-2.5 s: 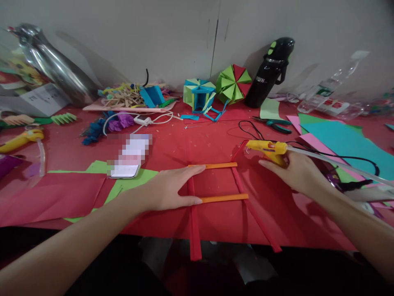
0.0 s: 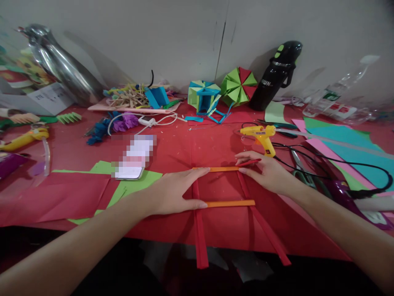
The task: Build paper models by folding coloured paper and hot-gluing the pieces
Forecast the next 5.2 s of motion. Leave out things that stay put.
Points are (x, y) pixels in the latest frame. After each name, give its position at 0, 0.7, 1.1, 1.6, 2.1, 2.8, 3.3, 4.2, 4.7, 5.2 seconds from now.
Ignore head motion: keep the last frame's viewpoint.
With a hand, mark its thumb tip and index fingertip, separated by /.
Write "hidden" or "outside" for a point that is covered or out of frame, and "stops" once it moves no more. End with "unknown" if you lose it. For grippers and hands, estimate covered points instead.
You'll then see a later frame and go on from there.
left hand: (208, 205)/(210, 169) (208, 207)/(210, 170) (207, 207)/(211, 169) (205, 205)/(210, 171) (209, 204)/(212, 175) (210, 205)/(212, 179) unknown
right hand: (240, 168)/(236, 161) (248, 179)/(240, 171) (244, 179)/(237, 170) (245, 179)/(237, 170) (270, 220)/(258, 196) (267, 216)/(251, 203) (265, 216)/(246, 207) (254, 180)/(237, 170) (246, 168)/(238, 157) (255, 182)/(243, 172)

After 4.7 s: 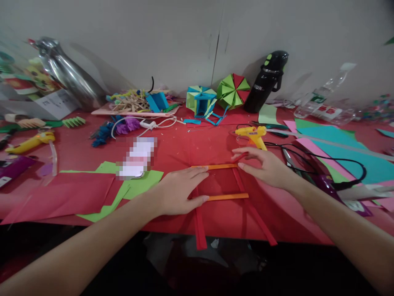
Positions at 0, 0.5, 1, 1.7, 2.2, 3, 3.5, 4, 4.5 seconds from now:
right hand: (240, 164)/(233, 155) (248, 177)/(237, 168) (236, 161)/(232, 164) (269, 221)/(260, 201) (248, 201)/(244, 152) (247, 183)/(240, 163) (248, 186)/(245, 156) (247, 197)/(245, 195) (244, 192)/(245, 196)

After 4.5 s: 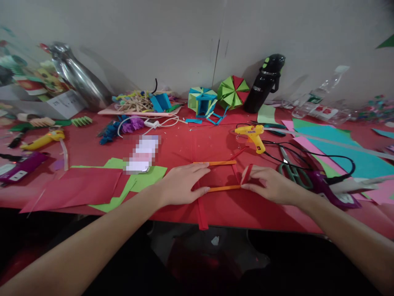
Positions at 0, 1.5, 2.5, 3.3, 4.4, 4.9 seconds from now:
left hand: (209, 189)/(211, 170) (210, 190)/(210, 171) (209, 188)/(214, 169) (217, 165)/(221, 168) (234, 177)/(227, 168) (235, 177)/(230, 165)
right hand: (242, 185)/(243, 189) (241, 177)/(239, 144) (257, 179)/(241, 153) (236, 159)/(232, 160) (234, 159)/(232, 160) (232, 159)/(232, 160)

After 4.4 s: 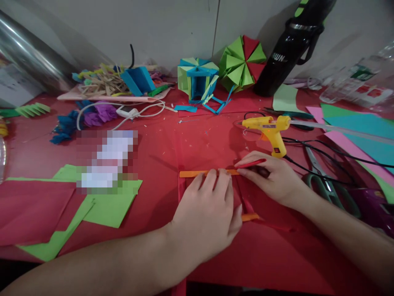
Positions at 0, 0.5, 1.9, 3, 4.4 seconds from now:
left hand: (240, 204)/(229, 184) (240, 205)/(233, 179) (243, 207)/(232, 181) (219, 219)/(234, 186) (219, 225)/(235, 187)
right hand: (240, 170)/(237, 171) (237, 170)/(237, 170) (277, 229)/(249, 215) (278, 237)/(246, 225) (280, 229)/(246, 225)

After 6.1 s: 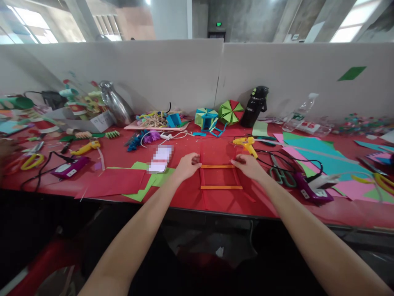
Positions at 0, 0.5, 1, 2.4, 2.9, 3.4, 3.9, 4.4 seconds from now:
red and orange paper strip frame: (220, 177) (220, 172) (221, 169) (215, 154) (205, 147) (216, 154) (209, 149) (210, 152)
left hand: (202, 164)/(201, 159) (202, 155)/(201, 153) (208, 162)/(206, 164) (197, 155)/(197, 155) (194, 152)/(196, 155) (202, 158)/(202, 159) (192, 153)/(194, 153) (194, 152)/(193, 153)
right hand: (229, 162)/(235, 165) (232, 159)/(233, 158) (235, 156)/(237, 153) (245, 157)/(242, 153) (249, 157)/(247, 152) (235, 155)/(235, 161) (247, 154)/(247, 158) (244, 155)/(240, 153)

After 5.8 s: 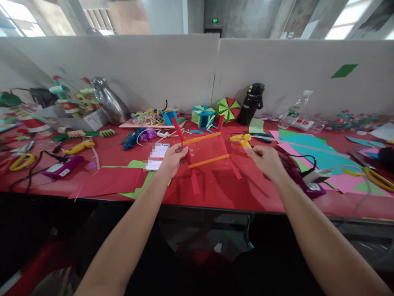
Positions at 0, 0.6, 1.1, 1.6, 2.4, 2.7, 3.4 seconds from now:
red and orange paper strip frame: (205, 150) (213, 155) (216, 153) (213, 150) (213, 153) (214, 155) (177, 126)
left hand: (190, 148)/(188, 147) (197, 149)/(196, 149) (200, 155)/(196, 152) (197, 153)/(193, 150) (198, 155)/(193, 152) (199, 156)/(194, 153) (167, 137)/(163, 137)
right hand: (245, 149)/(251, 158) (231, 156)/(233, 162) (232, 154)/(235, 160) (238, 148)/(238, 157) (248, 144)/(245, 147) (233, 148)/(230, 155) (255, 148)/(258, 157)

